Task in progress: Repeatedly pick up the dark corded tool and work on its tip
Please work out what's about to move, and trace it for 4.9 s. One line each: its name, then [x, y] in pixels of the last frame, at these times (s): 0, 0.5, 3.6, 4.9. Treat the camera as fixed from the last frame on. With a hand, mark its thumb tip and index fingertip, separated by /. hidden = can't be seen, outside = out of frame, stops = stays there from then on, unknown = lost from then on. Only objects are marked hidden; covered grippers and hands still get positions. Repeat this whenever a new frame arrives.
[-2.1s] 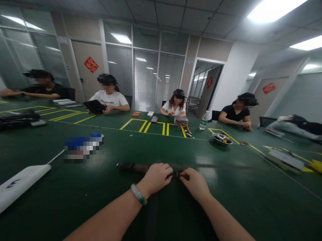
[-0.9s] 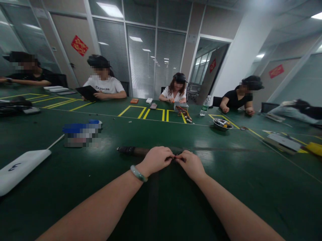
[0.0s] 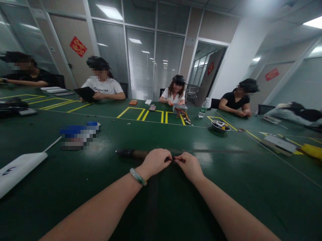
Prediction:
dark corded tool: [145, 155] [142, 155] [272, 170] [211, 158]
right hand: [176, 160]/[175, 159] [176, 158]/[172, 158] [149, 172]/[145, 158] [216, 165]/[217, 159]

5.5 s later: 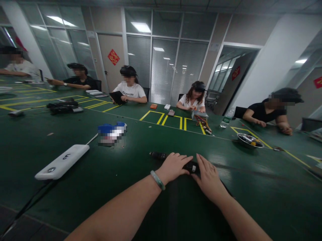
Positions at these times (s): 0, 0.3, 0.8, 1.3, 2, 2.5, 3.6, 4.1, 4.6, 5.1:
dark corded tool: [176, 161] [176, 161] [176, 161] [176, 161] [173, 162] [168, 162] stops
left hand: [192, 173]/[194, 157] [192, 170]/[192, 158] [160, 137]/[155, 131] [132, 131]/[129, 123] [198, 176]/[199, 170] [191, 178]/[192, 173] [193, 175]/[192, 170] [193, 175]/[194, 173] stops
right hand: [197, 173]/[197, 159] [229, 183]/[225, 184] [223, 181]/[223, 174] [221, 175]/[217, 172] [229, 166]/[226, 158] [217, 161]/[214, 158] [204, 174]/[202, 173] [202, 177]/[201, 177] [200, 177]/[200, 177] [199, 177]/[199, 177]

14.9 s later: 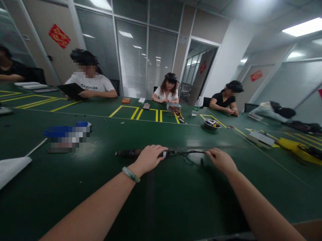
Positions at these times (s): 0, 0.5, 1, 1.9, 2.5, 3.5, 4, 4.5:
left hand: [164, 158]/[168, 149] [160, 159]/[165, 150] [169, 160]/[169, 155] stops
right hand: [206, 152]/[206, 154] [188, 151]/[187, 151] [185, 155]/[187, 157] [175, 159]/[174, 160] [174, 158]/[174, 159] [173, 158]/[174, 159] [174, 157]/[174, 156] [172, 155]/[168, 153]

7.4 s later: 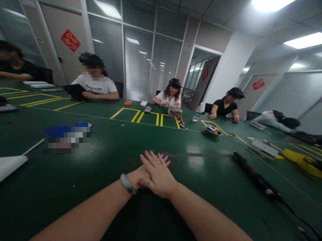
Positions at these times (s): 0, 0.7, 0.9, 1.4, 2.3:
dark corded tool: [256, 175] [255, 173] [253, 171] [183, 154] [144, 157]

